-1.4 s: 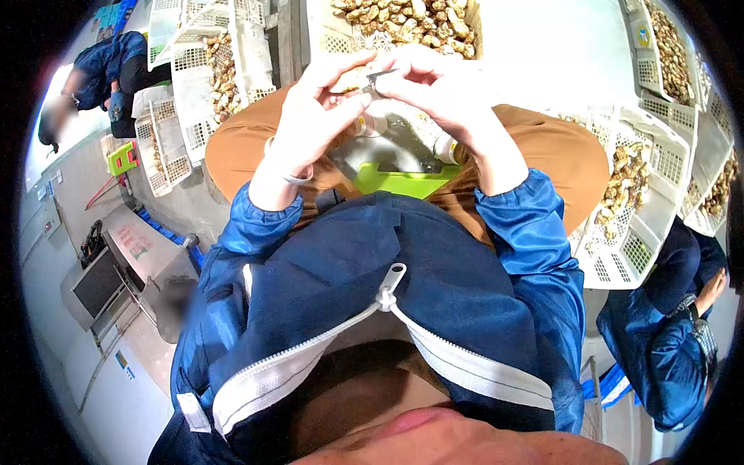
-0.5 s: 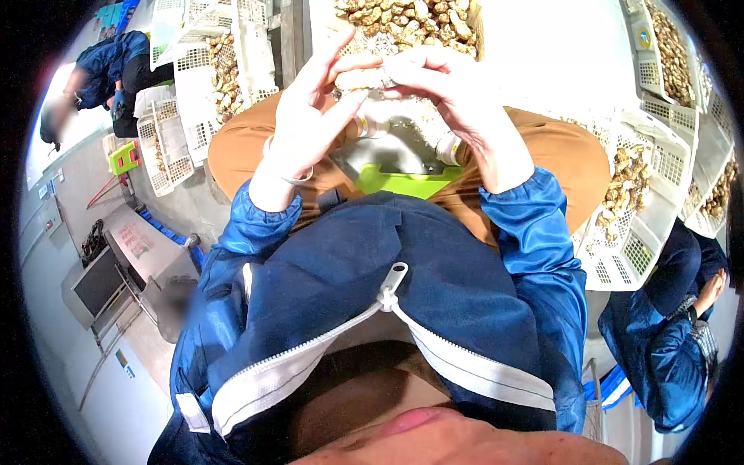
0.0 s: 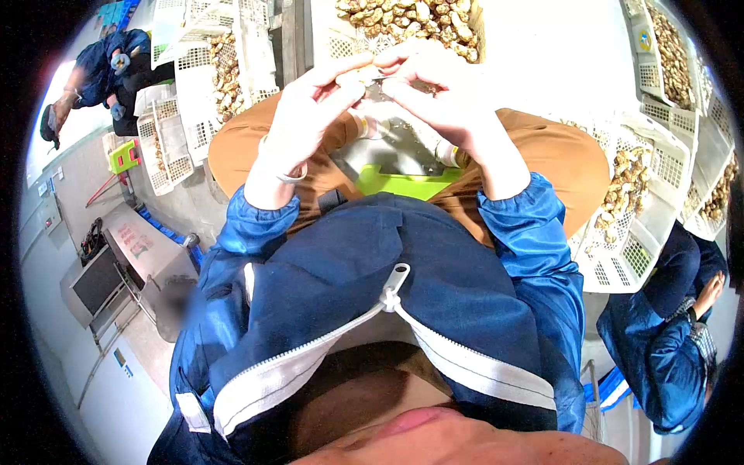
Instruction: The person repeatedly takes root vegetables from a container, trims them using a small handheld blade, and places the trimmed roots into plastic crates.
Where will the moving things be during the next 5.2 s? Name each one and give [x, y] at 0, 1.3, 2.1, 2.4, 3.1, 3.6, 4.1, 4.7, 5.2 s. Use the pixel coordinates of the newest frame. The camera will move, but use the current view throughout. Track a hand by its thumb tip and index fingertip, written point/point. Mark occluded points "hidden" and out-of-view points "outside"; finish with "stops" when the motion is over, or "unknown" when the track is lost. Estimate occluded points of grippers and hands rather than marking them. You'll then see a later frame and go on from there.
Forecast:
small metal blade: [380, 80] [390, 88] [379, 72] [393, 68] [383, 69] [395, 68] [376, 81] stops
tan root vegetable: hidden hidden [357, 77] [355, 83] [352, 77] [359, 83] [347, 89] stops
left hand: [362, 95]/[367, 60] [371, 56]/[366, 49] [357, 83]/[369, 55] [362, 98]/[367, 61] [350, 87]/[363, 60] [361, 93]/[370, 65] stops
right hand: [391, 90]/[395, 86] [392, 90]/[402, 90] [386, 83]/[387, 80] [392, 83]/[395, 84] [387, 80]/[382, 75] [393, 80]/[387, 76] [383, 88]/[385, 91] [382, 86]/[388, 90] [384, 86]/[385, 84]

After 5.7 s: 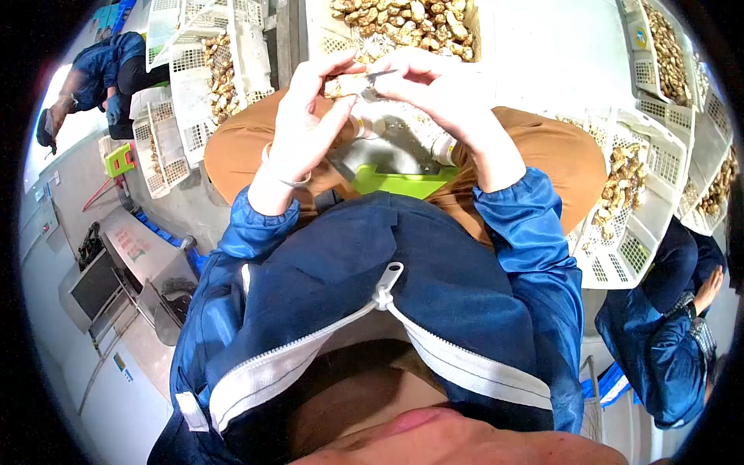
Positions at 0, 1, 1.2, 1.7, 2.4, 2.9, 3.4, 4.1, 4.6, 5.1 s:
small metal blade: [377, 76] [389, 86] [384, 113] [389, 97] [379, 74] [386, 76] [387, 71] [385, 79] [384, 97] [389, 97]
tan root vegetable: [346, 86] [276, 84] hidden hidden hidden hidden hidden hidden hidden hidden
tan root vegetable: hidden hidden hidden hidden [342, 74] [351, 80] [346, 86] [340, 86] [221, 85] hidden
left hand: [352, 99]/[352, 55] [280, 94]/[270, 52] [218, 84]/[214, 65] [358, 63]/[359, 55] [340, 78]/[347, 59] [370, 86]/[363, 63] [352, 96]/[351, 69] [356, 99]/[339, 85] [219, 85]/[214, 81] [382, 57]/[388, 44]
right hand: [381, 83]/[382, 83] [389, 97]/[401, 103] [391, 114]/[403, 115] [393, 98]/[402, 98] [386, 88]/[390, 84] [394, 85]/[393, 77] [392, 83]/[388, 85] [397, 71]/[382, 78] [390, 102]/[408, 102] [393, 100]/[404, 97]

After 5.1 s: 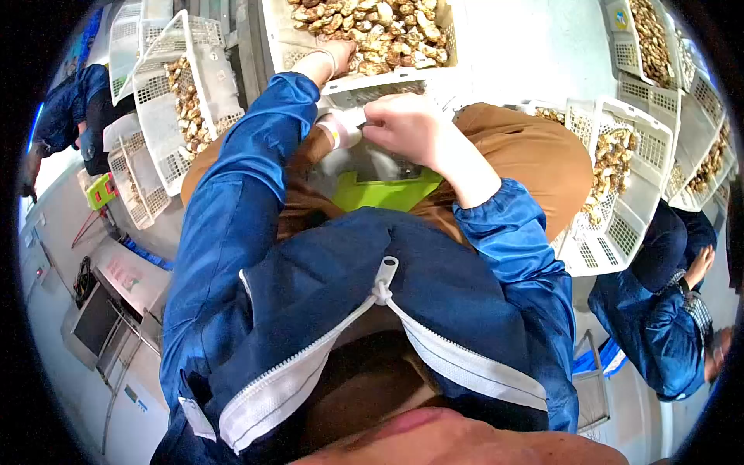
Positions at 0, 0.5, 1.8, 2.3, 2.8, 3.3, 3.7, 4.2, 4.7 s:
small metal blade: [362, 124] [366, 83] [370, 101] [360, 117] [358, 112] [393, 69] [392, 58] [376, 72] [357, 119]
tan root vegetable: hidden [337, 58] [335, 115] [332, 122] [323, 123] hidden hidden hidden hidden
tan root vegetable: hidden hidden hidden hidden hidden hidden hidden [333, 68] [327, 133]
left hand: [351, 65]/[355, 50] [326, 53]/[331, 50] [325, 121]/[341, 95] [313, 107]/[340, 105] [308, 106]/[333, 117] [158, 127]/[149, 121] [320, 69]/[323, 59] [331, 60]/[342, 51] [321, 126]/[343, 103]
right hand: [367, 128]/[377, 122] [371, 94]/[379, 94] [372, 114]/[368, 112] [371, 125]/[370, 125] [362, 126]/[356, 123] [392, 84]/[398, 91] [389, 70]/[398, 76] [378, 82]/[387, 82] [366, 132]/[366, 129]

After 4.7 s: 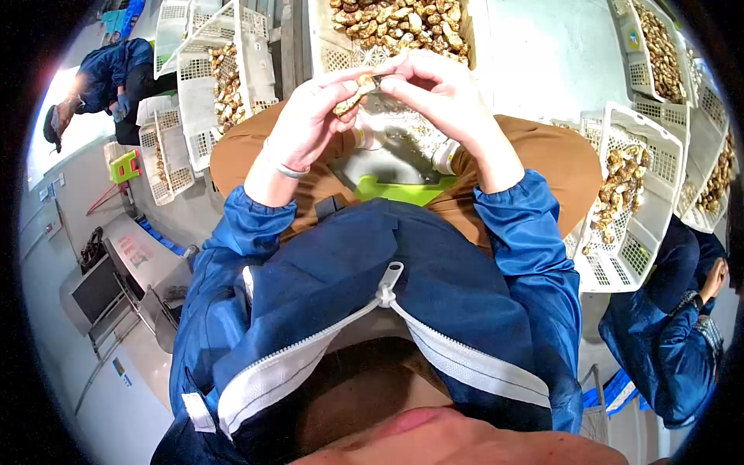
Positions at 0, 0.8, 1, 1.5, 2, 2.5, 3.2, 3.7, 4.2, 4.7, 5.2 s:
small metal blade: [381, 78] [383, 75] [378, 82] [377, 79] [389, 71] [378, 82] [374, 86] [387, 73] [380, 94] [378, 103] [380, 78]
tan root vegetable: [355, 94] [354, 90] [356, 93] [350, 98] [347, 98] [352, 83] [346, 86] [350, 88] [308, 83] hidden hidden
left hand: [351, 84]/[371, 73] [362, 101]/[370, 70] [365, 107]/[370, 73] [361, 111]/[369, 73] [356, 107]/[370, 72] [350, 90]/[361, 68] [352, 96]/[353, 62] [352, 100]/[356, 63] [311, 90]/[308, 59] [359, 40]/[358, 34] [383, 40]/[379, 33]
right hand: [388, 87]/[388, 88] [386, 85]/[385, 83] [380, 89]/[381, 82] [380, 87]/[380, 88] [389, 81]/[383, 82] [383, 89]/[388, 88] [380, 84]/[377, 82] [386, 83]/[385, 85] [382, 103]/[383, 105] [384, 105]/[395, 105] [396, 92]/[404, 91]

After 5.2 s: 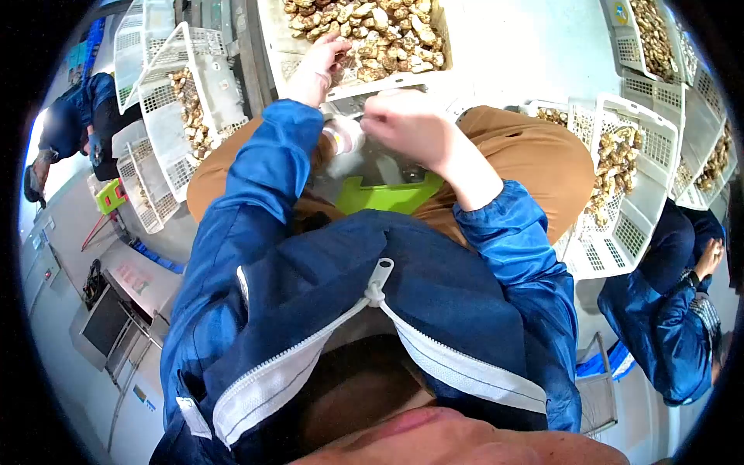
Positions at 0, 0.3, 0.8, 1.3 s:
small metal blade: [343, 114] [340, 99] [346, 119] [344, 121]
tan root vegetable: hidden [322, 82] [319, 131] [315, 136]
left hand: [347, 44]/[341, 35] [306, 92]/[312, 77] [322, 145]/[325, 105] [329, 146]/[330, 106]
right hand: [364, 121]/[374, 117] [350, 113]/[356, 107] [353, 137]/[349, 125] [351, 134]/[358, 134]

